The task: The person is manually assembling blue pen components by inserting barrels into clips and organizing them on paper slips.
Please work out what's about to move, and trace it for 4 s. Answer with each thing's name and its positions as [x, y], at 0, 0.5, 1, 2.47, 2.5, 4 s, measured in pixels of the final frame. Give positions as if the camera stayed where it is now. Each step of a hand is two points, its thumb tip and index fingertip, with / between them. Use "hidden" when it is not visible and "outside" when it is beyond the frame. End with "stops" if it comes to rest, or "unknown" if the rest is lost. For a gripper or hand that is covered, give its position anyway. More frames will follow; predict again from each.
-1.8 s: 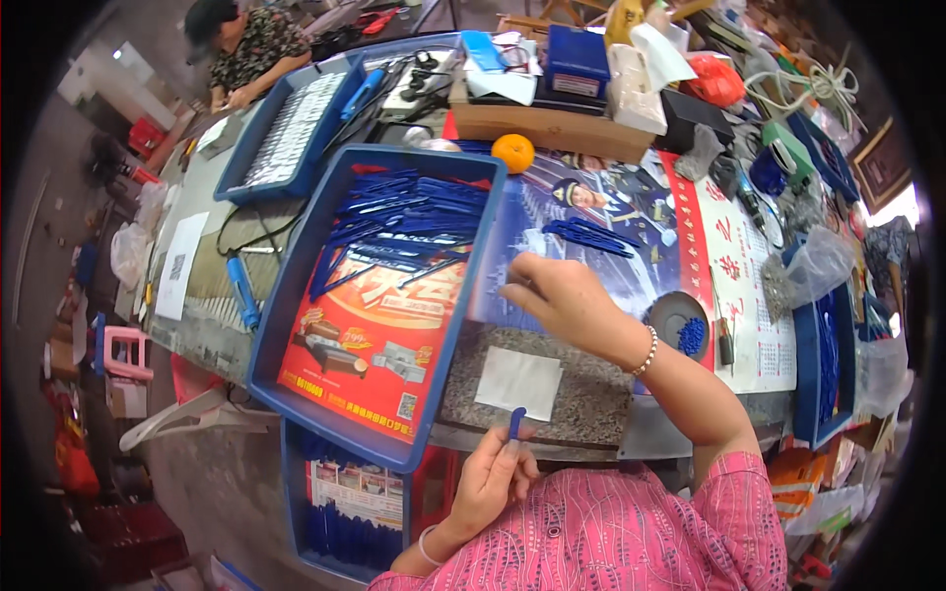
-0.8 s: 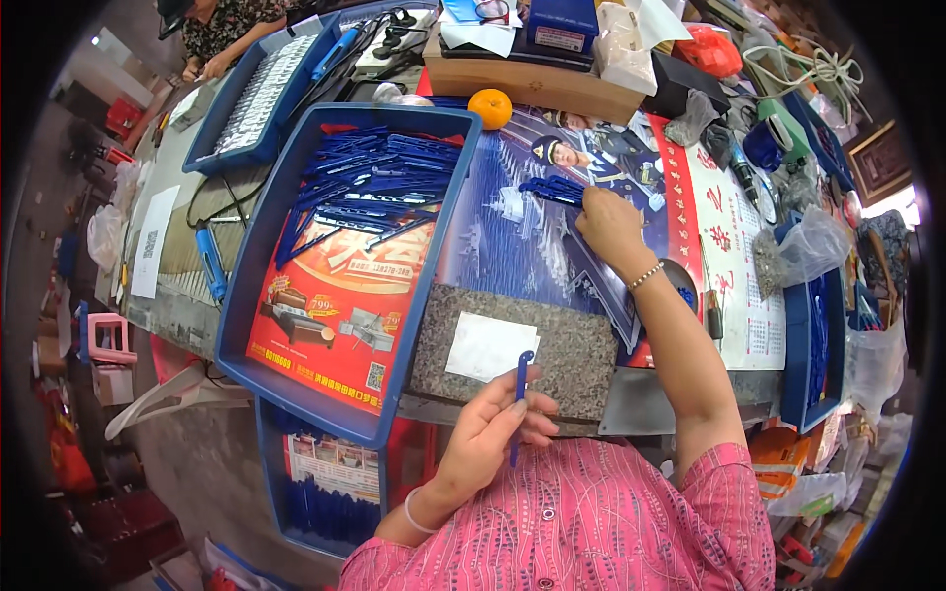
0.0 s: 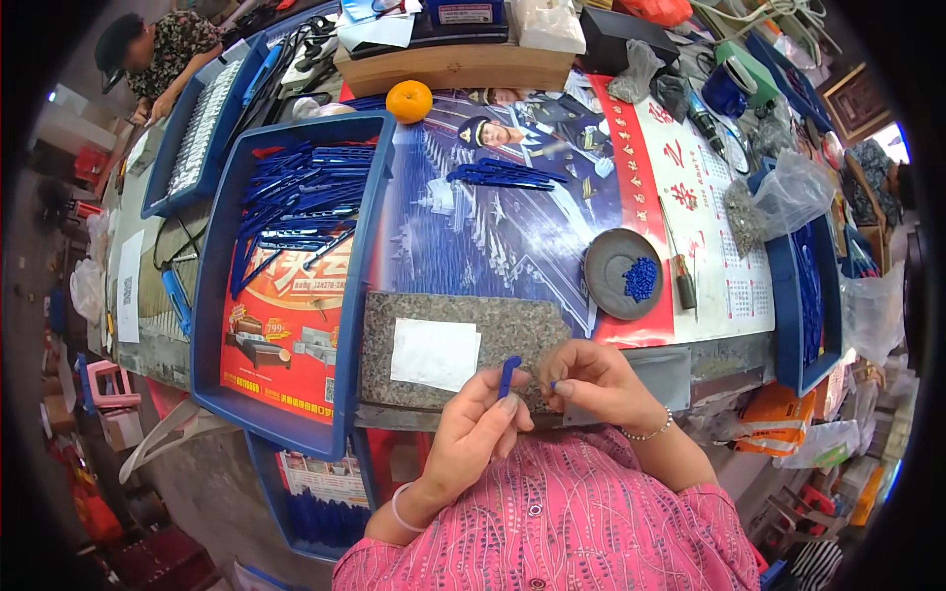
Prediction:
long blue plastic pen part with hooked tip: [504, 389] [529, 399] [532, 401] [524, 392] [524, 392] [532, 385]
tiny blue plastic insert: hidden [598, 413] [589, 396] [570, 373] [569, 374] hidden
left hand: [508, 399]/[523, 378] [536, 410]/[549, 393] [538, 413]/[552, 393] [526, 400]/[535, 377] [526, 400]/[535, 378] [523, 403]/[527, 378]
right hand: [558, 384]/[561, 381] [609, 414]/[607, 403] [600, 400]/[588, 386] [582, 374]/[577, 365] [580, 375]/[575, 365] [544, 392]/[554, 376]

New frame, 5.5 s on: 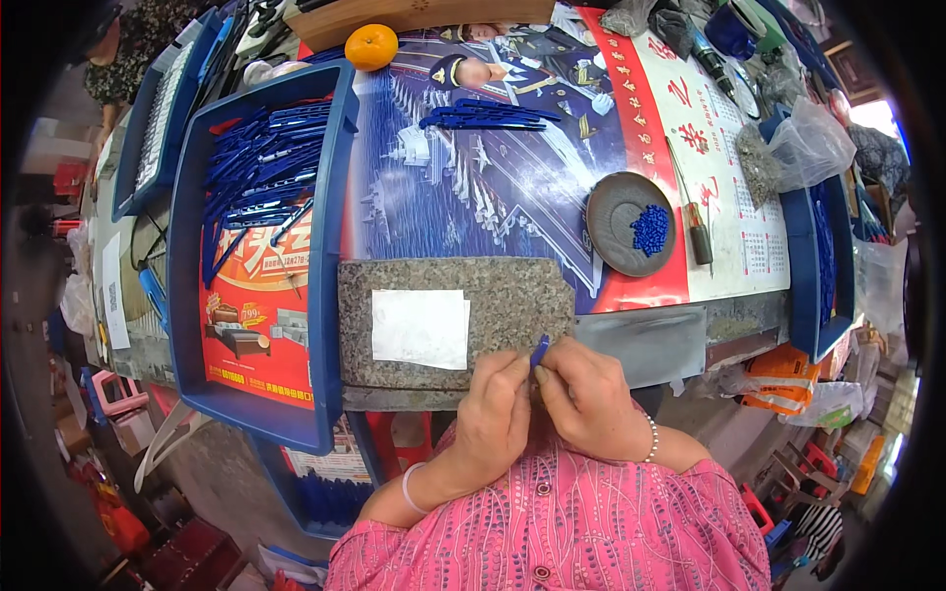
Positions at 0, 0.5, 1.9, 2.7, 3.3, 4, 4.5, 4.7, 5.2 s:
long blue plastic pen part with hooked tip: [535, 359] [535, 374] [522, 370] [517, 372] [525, 379] [522, 373] [495, 381] [483, 383] [469, 398]
white paper slips: [420, 328] [420, 328] [420, 328] [420, 328] [420, 328] [420, 328] [420, 328] [420, 328] [438, 341]
left hand: [521, 380]/[527, 358] [524, 393]/[531, 368] [516, 386]/[520, 366] [518, 389]/[519, 367] [519, 392]/[522, 374] [513, 395]/[511, 371] [494, 393]/[489, 378] [484, 395]/[477, 381] [458, 396]/[490, 384]
right hand: [546, 369]/[550, 365] [554, 379]/[555, 380] [536, 376]/[543, 373] [531, 382]/[536, 361] [536, 386]/[546, 362] [529, 382]/[534, 381] [530, 344]/[518, 336] [508, 347]/[483, 330] [529, 374]/[502, 351]

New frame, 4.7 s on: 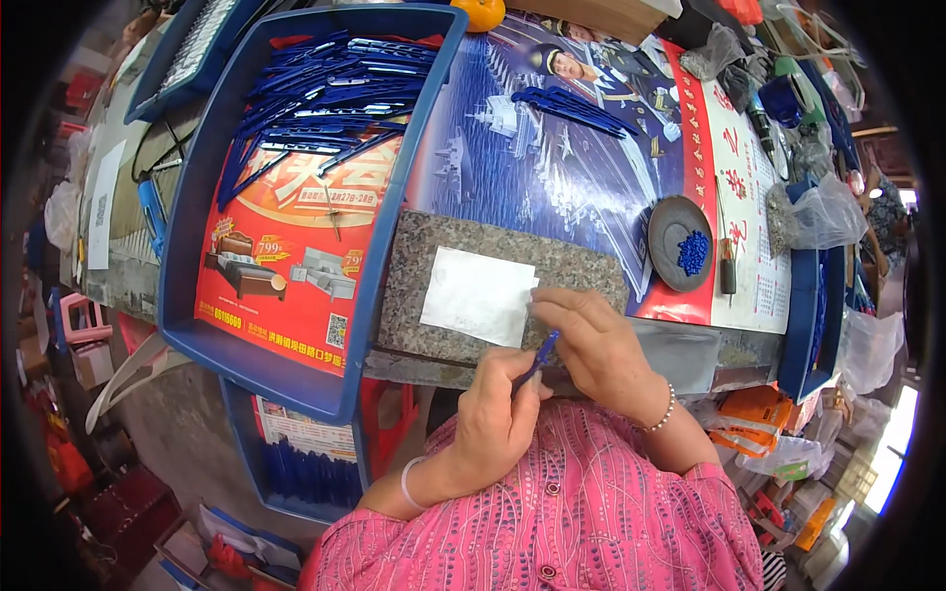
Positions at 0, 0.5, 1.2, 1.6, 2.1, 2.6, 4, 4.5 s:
long blue plastic pen part with hooked tip: [535, 365] [514, 379] [523, 367] [512, 364] [512, 359] [517, 357] [515, 364] [523, 379]
white paper slips: [479, 297] [502, 313] [507, 337] [496, 337] [496, 319] stops
left hand: [532, 378]/[531, 361] [506, 375]/[535, 368] [521, 382]/[533, 386] [509, 381]/[525, 385] [510, 374]/[524, 381] [516, 371]/[531, 387] [518, 381]/[525, 394] [518, 394]/[508, 373]
right hand: [564, 332]/[547, 310] [580, 362]/[566, 334] [572, 375]/[553, 349] [559, 369]/[533, 344] [564, 373]/[540, 346] [563, 371]/[534, 339] [565, 367]/[553, 353] [538, 380]/[531, 365]

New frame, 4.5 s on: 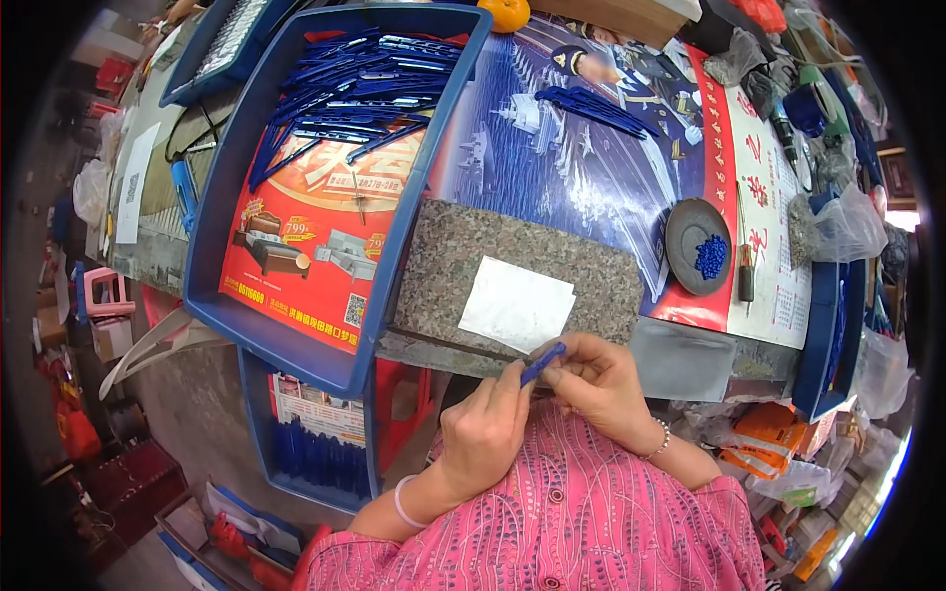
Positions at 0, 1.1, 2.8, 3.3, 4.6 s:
long blue plastic pen part with hooked tip: [534, 369] [533, 354] [539, 354] [550, 367] [604, 373]
thin metal tool with dark handle: [745, 260] [745, 260] [684, 328] [609, 390] [654, 342]
left hand: [527, 385]/[519, 363] [529, 368]/[546, 386] [535, 374]/[547, 380] [545, 369]/[552, 392] [596, 384]/[601, 366]
right hand: [548, 371]/[542, 356] [578, 363]/[547, 330] [669, 318]/[665, 314] [557, 369]/[563, 353] [632, 353]/[620, 347]

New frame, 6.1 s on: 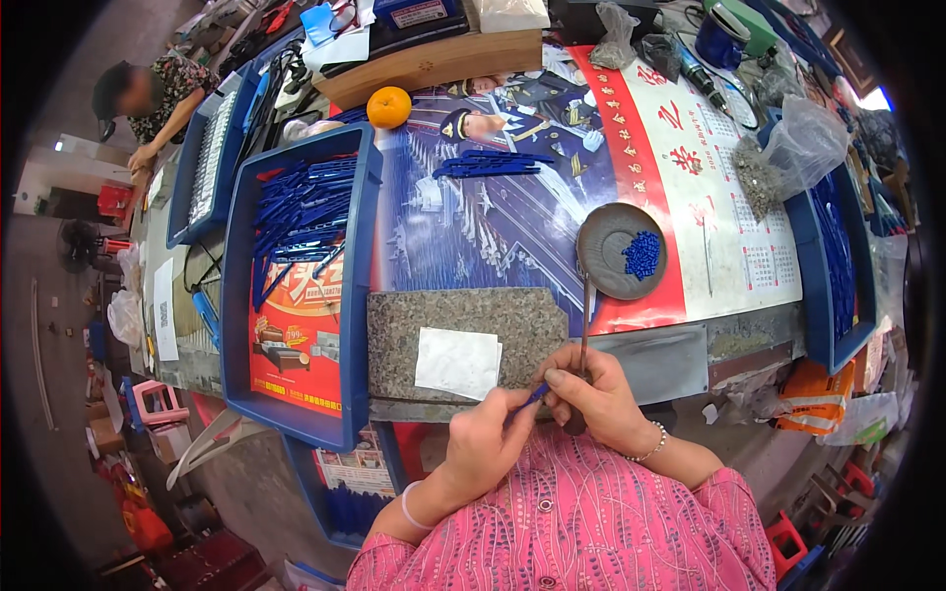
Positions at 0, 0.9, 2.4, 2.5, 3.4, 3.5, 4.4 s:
long blue plastic pen part with hooked tip: [535, 396] [554, 361] [516, 422] [514, 423] [506, 419] [505, 418] [540, 408]
thin metal tool with dark handle: [582, 362] [607, 318] [573, 359] [572, 359] [566, 375] [566, 374] [596, 375]
left hand: [531, 406]/[522, 398] [544, 380]/[539, 362] [511, 417]/[525, 414] [510, 418]/[524, 415] [483, 442]/[485, 422] [482, 442]/[484, 422] [525, 416]/[528, 400]
right hand: [551, 373]/[544, 375] [575, 336]/[567, 336] [546, 368]/[540, 372] [544, 369]/[538, 373] [533, 397]/[529, 391] [533, 398]/[528, 392] [554, 401]/[550, 397]

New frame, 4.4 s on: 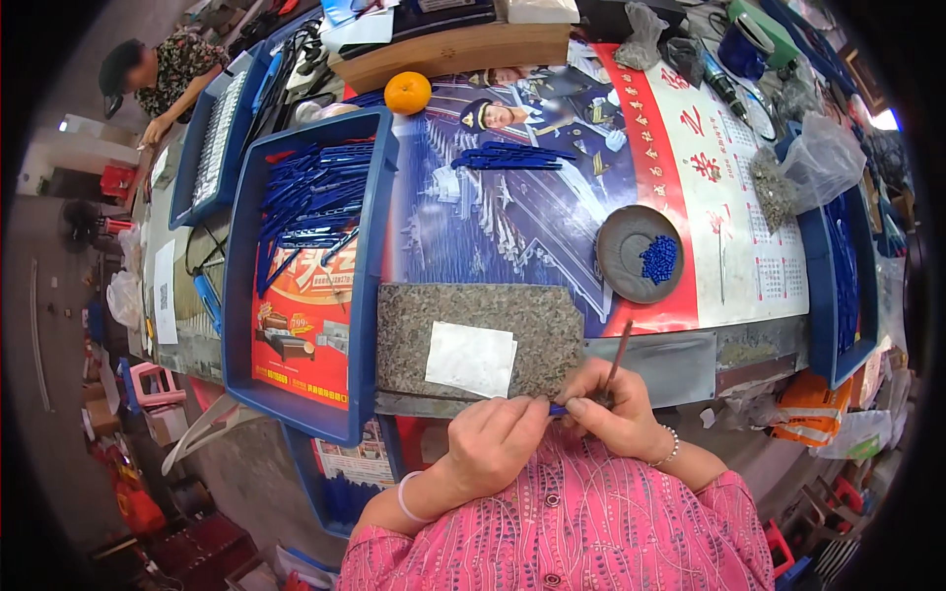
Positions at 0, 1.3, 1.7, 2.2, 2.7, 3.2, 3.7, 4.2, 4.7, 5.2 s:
long blue plastic pen part with hooked tip: [553, 409] [564, 387] [563, 393] [544, 391] [498, 401] [505, 397] [503, 397] [503, 395] [498, 398] [527, 418]
thin metal tool with dark handle: [610, 378] [632, 353] [613, 349] [587, 347] [534, 345] [513, 422] [520, 436] [518, 397] [563, 377] [588, 376]
left hand: [536, 416]/[542, 401] [563, 396]/[555, 385] [558, 403]/[562, 399] [539, 396]/[543, 407] [491, 415]/[516, 415] [505, 410]/[522, 419] [502, 408]/[518, 422] [501, 407]/[524, 408] [498, 415]/[517, 412] [522, 431]/[519, 405]
right hand: [568, 403]/[564, 398] [594, 377]/[588, 373] [580, 367]/[580, 366] [551, 375]/[555, 375] [518, 362]/[523, 363] [485, 420]/[473, 394] [491, 419]/[471, 399] [499, 395]/[497, 379] [536, 366]/[524, 360] [550, 400]/[543, 384]

